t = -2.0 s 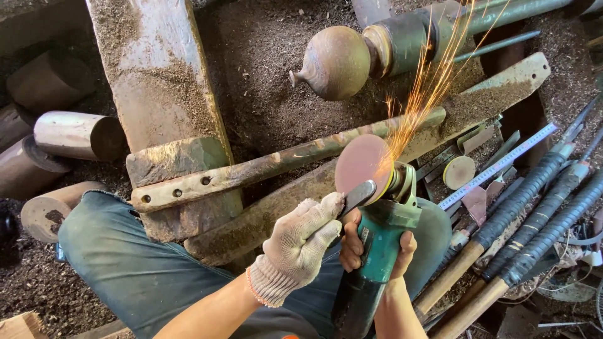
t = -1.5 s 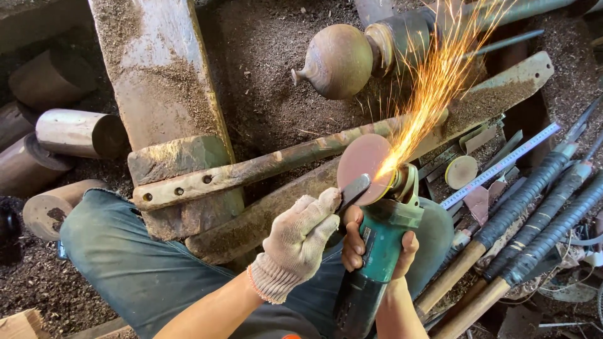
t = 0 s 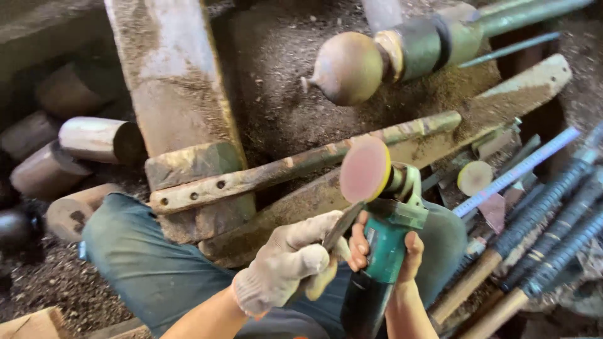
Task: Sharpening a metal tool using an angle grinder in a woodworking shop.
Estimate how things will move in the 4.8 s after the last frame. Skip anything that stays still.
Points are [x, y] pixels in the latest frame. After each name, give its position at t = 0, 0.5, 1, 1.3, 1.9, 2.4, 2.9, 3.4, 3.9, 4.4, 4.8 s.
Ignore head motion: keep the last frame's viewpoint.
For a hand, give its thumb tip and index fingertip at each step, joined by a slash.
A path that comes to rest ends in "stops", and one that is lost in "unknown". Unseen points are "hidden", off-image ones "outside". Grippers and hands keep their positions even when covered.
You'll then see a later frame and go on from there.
flat steel blade with rounded tip: [330, 240] [325, 227] [348, 201] [346, 204] [342, 203] [320, 205] [333, 232] [342, 202] [346, 203] [342, 203] [339, 200]
left hand: [320, 254]/[345, 216] [309, 234]/[348, 213] [335, 224]/[340, 198] [334, 226]/[338, 201] [333, 225]/[335, 201] [313, 218]/[320, 192] [321, 233]/[340, 209] [333, 220]/[335, 197] [337, 224]/[342, 199] [332, 225]/[334, 200] [331, 221]/[332, 197]

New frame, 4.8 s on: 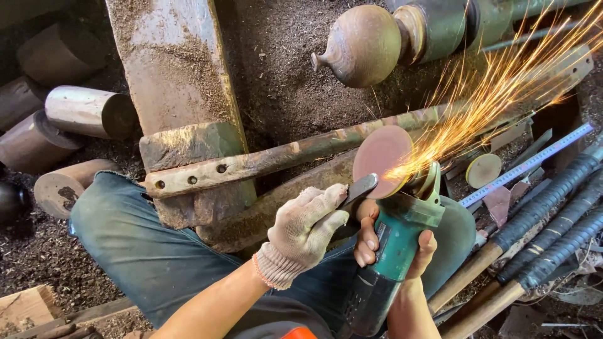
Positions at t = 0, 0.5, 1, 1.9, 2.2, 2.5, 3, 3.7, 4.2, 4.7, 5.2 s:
flat steel blade with rounded tip: [350, 195] [352, 189] [349, 199] [350, 206] [358, 193] [357, 191] [355, 191] [348, 203] [339, 217] [340, 227] [340, 217]
yellow-rimmed sanding disc, reddish-brown face: [383, 162] [379, 163] [379, 163] [383, 164] [382, 163] [379, 164] [380, 165] [384, 174] [383, 179] [379, 180] [376, 180]
left hand: [341, 216]/[343, 191] [345, 208]/[345, 182] [338, 217]/[344, 194] [336, 223]/[347, 192] [341, 213]/[348, 186] [341, 211]/[344, 184] [328, 209]/[343, 184] [324, 221]/[335, 196] [318, 231]/[333, 209] [318, 236]/[336, 216] [320, 235]/[334, 211]
right hand: [433, 237]/[371, 215] [429, 237]/[367, 213] [429, 236]/[367, 216] [433, 238]/[374, 216] [430, 236]/[370, 214] [427, 238]/[370, 217] [428, 236]/[372, 216] [440, 239]/[373, 219] [440, 239]/[373, 216] [439, 239]/[374, 216] [437, 239]/[384, 213]

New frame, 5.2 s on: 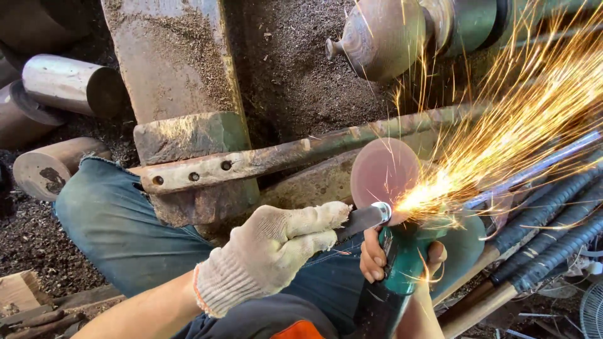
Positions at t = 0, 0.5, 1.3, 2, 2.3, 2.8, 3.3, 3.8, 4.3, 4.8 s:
green angle grinder: [403, 265] [402, 263] [406, 260] [401, 254] stops
flat steel blade with rounded tip: [350, 224] [356, 216] [336, 222] [351, 217] [352, 212] [357, 209] [355, 207] [353, 205] [351, 201] [355, 198]
yellow-rimmed sanding disc, reddish-brown face: [386, 182] [385, 179] [392, 174] [376, 169] [377, 169] [377, 167] [378, 165] [379, 165] stops
left hand: [328, 243]/[342, 216] [323, 233]/[342, 207] [330, 250]/[343, 210] [340, 238]/[352, 208] [335, 231]/[350, 202] [335, 232]/[347, 206] [313, 230]/[346, 202] [326, 233]/[348, 202] [323, 232]/[348, 201] [332, 224]/[351, 199]
right hand: [448, 248]/[393, 218] [446, 246]/[376, 225] [446, 246]/[381, 221] [441, 240]/[375, 217] [439, 238]/[375, 216] [437, 236]/[373, 213] stops

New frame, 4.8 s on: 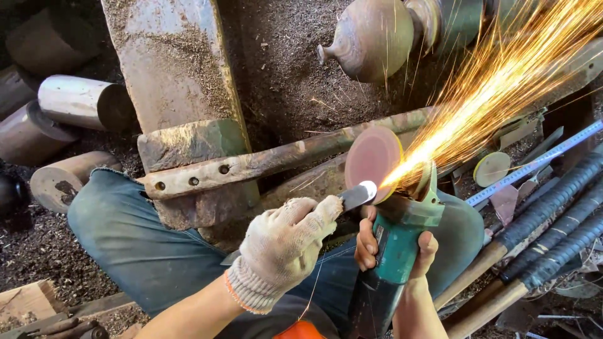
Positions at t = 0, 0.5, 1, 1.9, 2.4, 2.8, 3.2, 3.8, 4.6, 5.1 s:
green angle grinder: [396, 253] [397, 253] [399, 252] [400, 253] [397, 254] [399, 256] [401, 249] [407, 245] stops
flat steel blade with rounded tip: [343, 202] [348, 199] [352, 197] [336, 207] [337, 207] [343, 208] [339, 218] [363, 205] [365, 198] [350, 233]
yellow-rimmed sanding disc, reddish-brown face: [374, 165] [377, 164] [378, 162] [380, 165] [375, 167] [377, 168] [379, 160] [391, 154] [388, 157] [386, 151]
left hand: [322, 227]/[338, 202] [343, 226]/[344, 201] [351, 222]/[348, 200] [321, 232]/[332, 204] [319, 234]/[333, 202] [326, 239]/[338, 206] [335, 232]/[357, 204] [350, 214]/[364, 186] [350, 214]/[360, 187] [351, 243]/[374, 194]
right hand: [430, 237]/[370, 213] [431, 238]/[372, 214] [432, 237]/[374, 214] [438, 236]/[374, 214] [431, 237]/[373, 213] [433, 240]/[372, 216] [454, 239]/[374, 213] [472, 235]/[380, 209] stops

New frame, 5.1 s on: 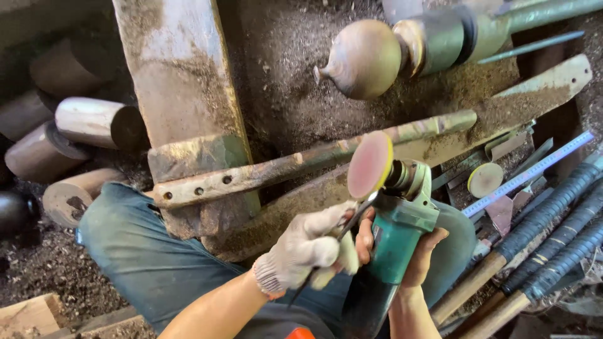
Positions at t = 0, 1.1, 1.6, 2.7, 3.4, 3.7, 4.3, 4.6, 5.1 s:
green angle grinder: [392, 252] [413, 252] outside [438, 303] [402, 289] [446, 308] [443, 302] [442, 303] [435, 299]
flat steel blade with rounded tip: [337, 240] [355, 275] outside [318, 216] [305, 229] stops
yellow-rimmed sanding disc, reddish-brown face: [370, 166] [452, 162] [588, 303] [544, 284] [443, 225] [508, 262] [484, 248] stops
left hand: [339, 249]/[360, 205] [346, 320]/[352, 239] outside [323, 219]/[318, 199] [447, 279]/[435, 235] [479, 295]/[481, 225] [477, 298]/[470, 226] [478, 300]/[470, 228] [461, 287]/[465, 217]
right hand: [450, 238]/[370, 216] [458, 258]/[403, 217] outside/[481, 302] [455, 323]/[434, 263] [418, 271]/[415, 260] [536, 318]/[559, 269] [502, 263]/[511, 224] [506, 263]/[505, 225] [512, 262]/[500, 226]

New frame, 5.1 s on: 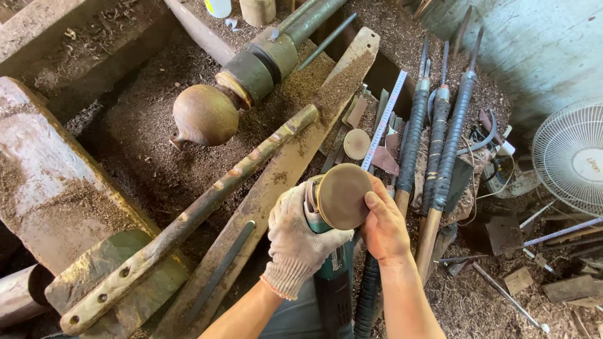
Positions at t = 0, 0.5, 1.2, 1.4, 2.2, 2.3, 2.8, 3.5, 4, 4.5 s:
green angle grinder: [333, 256] [338, 257] [331, 260] [334, 258] [327, 248] [330, 248] [348, 250] [339, 256] [334, 253] [332, 258]
yellow-rimmed sanding disc, reddish-brown face: [345, 197] [357, 204] [342, 205] [343, 200] [454, 253] [444, 248] [434, 242] hidden hidden hidden
yellow-rimmed sanding disc, pale tan face: [356, 144] [356, 144] [356, 144] [356, 144] [356, 144] [356, 144] [356, 144] [350, 149] [377, 203] [382, 197]
left hand: [347, 234]/[317, 183] [361, 232]/[322, 184] [349, 238]/[326, 192] [349, 227]/[330, 181] [336, 224]/[314, 183] [337, 224]/[316, 184] [358, 227]/[330, 184] [350, 233]/[323, 186] [357, 236]/[323, 190] [353, 233]/[314, 188]
right hand: [369, 194]/[357, 173] [357, 155]/[348, 171] [337, 264]/[319, 161] [328, 239]/[331, 154] [460, 250]/[461, 247] [449, 248]/[452, 245] [455, 248]/[461, 252] [347, 160]/[345, 125] [380, 240]/[372, 193] [383, 211]/[385, 180]

